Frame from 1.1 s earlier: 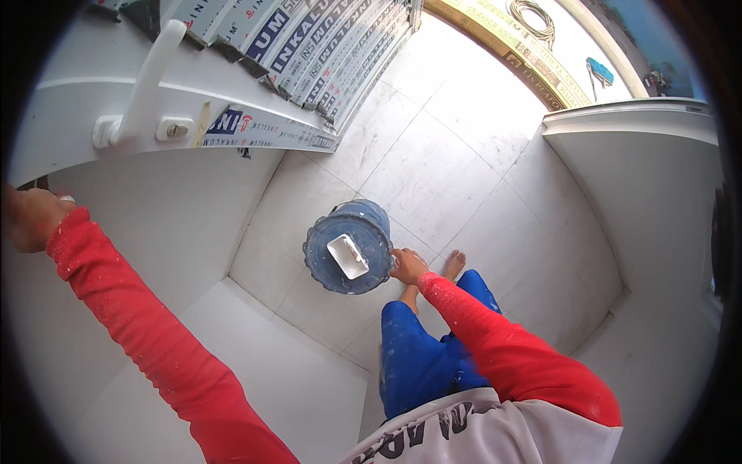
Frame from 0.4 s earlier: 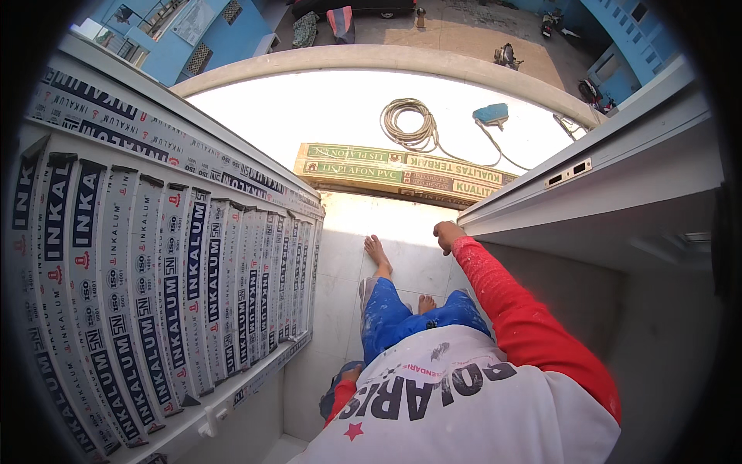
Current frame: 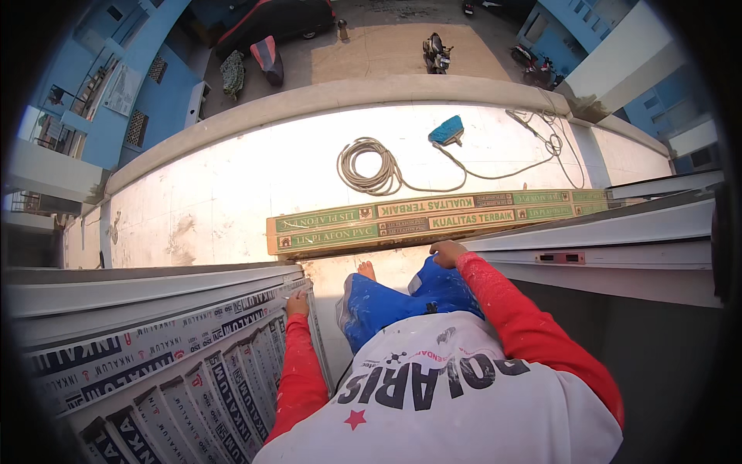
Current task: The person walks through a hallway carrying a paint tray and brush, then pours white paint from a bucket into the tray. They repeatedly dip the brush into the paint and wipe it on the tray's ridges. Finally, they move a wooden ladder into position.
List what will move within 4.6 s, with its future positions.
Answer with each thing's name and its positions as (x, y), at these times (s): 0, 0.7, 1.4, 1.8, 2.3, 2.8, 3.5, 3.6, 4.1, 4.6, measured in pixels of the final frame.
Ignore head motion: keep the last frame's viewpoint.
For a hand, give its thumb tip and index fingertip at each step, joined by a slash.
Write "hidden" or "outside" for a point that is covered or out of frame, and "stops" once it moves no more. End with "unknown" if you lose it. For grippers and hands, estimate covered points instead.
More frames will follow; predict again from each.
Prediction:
left hand: (303, 290)/(301, 289) (387, 132)/(382, 134) (488, 63)/(485, 66) (594, 114)/(595, 119) (577, 103)/(574, 105) (629, 152)/(628, 152) (664, 222)/(664, 226) (666, 228)/(664, 230) (665, 251)/(663, 250) (672, 289)/(670, 289)
right hand: (435, 260)/(431, 251) (454, 141)/(457, 144) (546, 211)/(543, 216) (555, 180)/(551, 182) (645, 178)/(644, 182) (648, 197)/(646, 202) (643, 245)/(640, 248) (650, 256)/(648, 258) (677, 283)/(675, 286) (658, 308)/(655, 310)

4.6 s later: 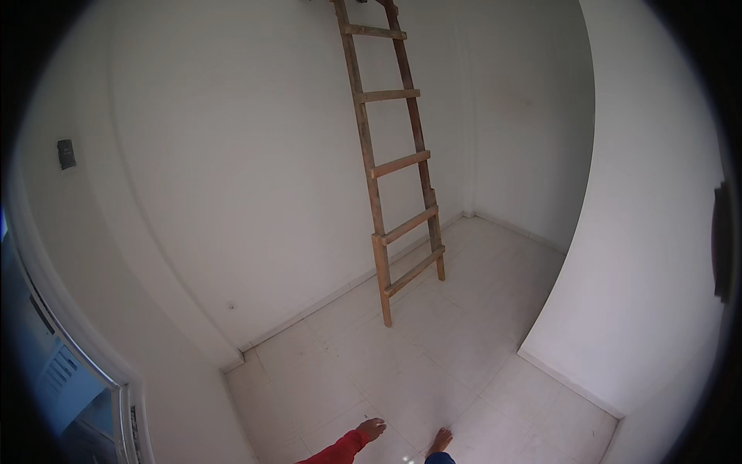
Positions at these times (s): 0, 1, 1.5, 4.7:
wooden ladder: (395, 139) (395, 139) (391, 97) (344, 173)
left hand: (385, 425)/(382, 421) (371, 296)/(369, 300) (388, 284)/(385, 291) (369, 243)/(366, 250)
right hand: outside (393, 107)/(392, 105) (380, 89)/(382, 95) unknown

